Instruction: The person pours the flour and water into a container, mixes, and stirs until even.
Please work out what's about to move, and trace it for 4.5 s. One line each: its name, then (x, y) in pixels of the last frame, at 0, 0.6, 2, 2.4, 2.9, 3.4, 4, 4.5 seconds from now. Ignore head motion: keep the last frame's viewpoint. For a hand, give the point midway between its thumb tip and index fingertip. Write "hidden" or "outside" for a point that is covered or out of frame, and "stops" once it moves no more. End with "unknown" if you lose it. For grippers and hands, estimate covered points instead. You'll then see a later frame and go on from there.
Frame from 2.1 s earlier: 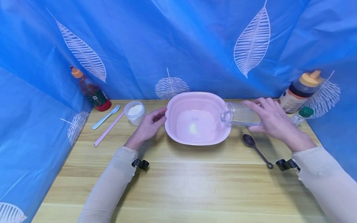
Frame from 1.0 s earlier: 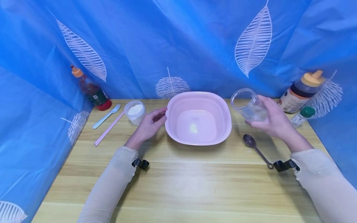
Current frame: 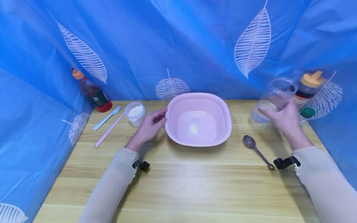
brown spoon: (257, 151) (257, 151) (257, 151) (257, 151) (257, 151) (255, 152) (258, 148) (260, 139)
right hand: (267, 100) (277, 99) (275, 130) (270, 152) (266, 161) (266, 163) (268, 160) (270, 152)

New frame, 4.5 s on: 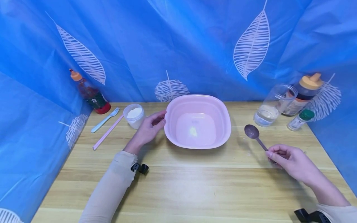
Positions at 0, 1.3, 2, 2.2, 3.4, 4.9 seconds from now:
brown spoon: (259, 141) (223, 126) (216, 111) (216, 112) (214, 129) (216, 117)
right hand: (269, 154) (229, 123) (224, 107) (224, 107) (223, 122) (225, 111)

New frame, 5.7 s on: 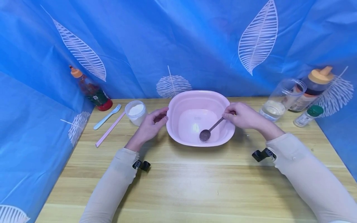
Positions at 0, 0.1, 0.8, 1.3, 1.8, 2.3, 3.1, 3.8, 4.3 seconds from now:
brown spoon: (214, 126) (213, 124) (207, 117) (210, 115) (218, 115) (214, 127) (207, 116) (206, 118) (205, 120)
right hand: (225, 117) (225, 115) (218, 110) (219, 109) (227, 108) (223, 118) (217, 110) (216, 112) (216, 112)

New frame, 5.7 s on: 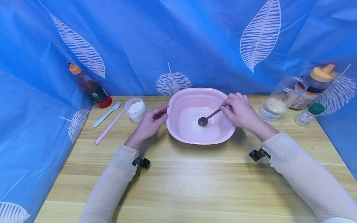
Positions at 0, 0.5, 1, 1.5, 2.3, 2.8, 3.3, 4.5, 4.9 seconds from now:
brown spoon: (212, 115) (204, 118) (211, 111) (202, 115) (214, 109) (208, 119) (222, 113) (214, 107) (218, 119)
right hand: (222, 108) (214, 111) (221, 106) (213, 109) (225, 103) (218, 111) (229, 107) (221, 102) (226, 110)

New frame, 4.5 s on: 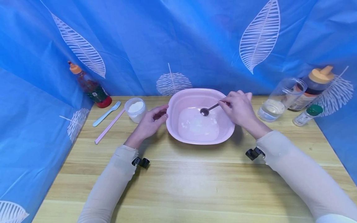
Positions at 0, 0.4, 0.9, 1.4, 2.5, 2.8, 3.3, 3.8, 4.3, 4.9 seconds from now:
brown spoon: (214, 107) (218, 120) (198, 120) (208, 107) (198, 122) (198, 113) (208, 108) (196, 118) (215, 122) (206, 112)
right hand: (220, 102) (225, 111) (206, 113) (217, 101) (208, 114) (209, 107) (219, 104) (207, 114) (224, 115) (218, 106)

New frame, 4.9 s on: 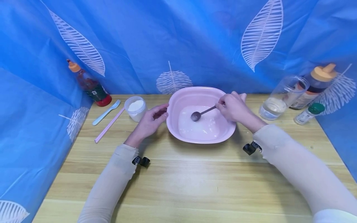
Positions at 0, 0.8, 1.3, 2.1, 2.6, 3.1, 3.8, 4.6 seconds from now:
brown spoon: (206, 111) (219, 107) (207, 116) (207, 125) (212, 115) (211, 122) (204, 121) (201, 122)
right hand: (219, 105) (226, 104) (216, 114) (216, 123) (221, 112) (221, 119) (214, 119) (211, 120)

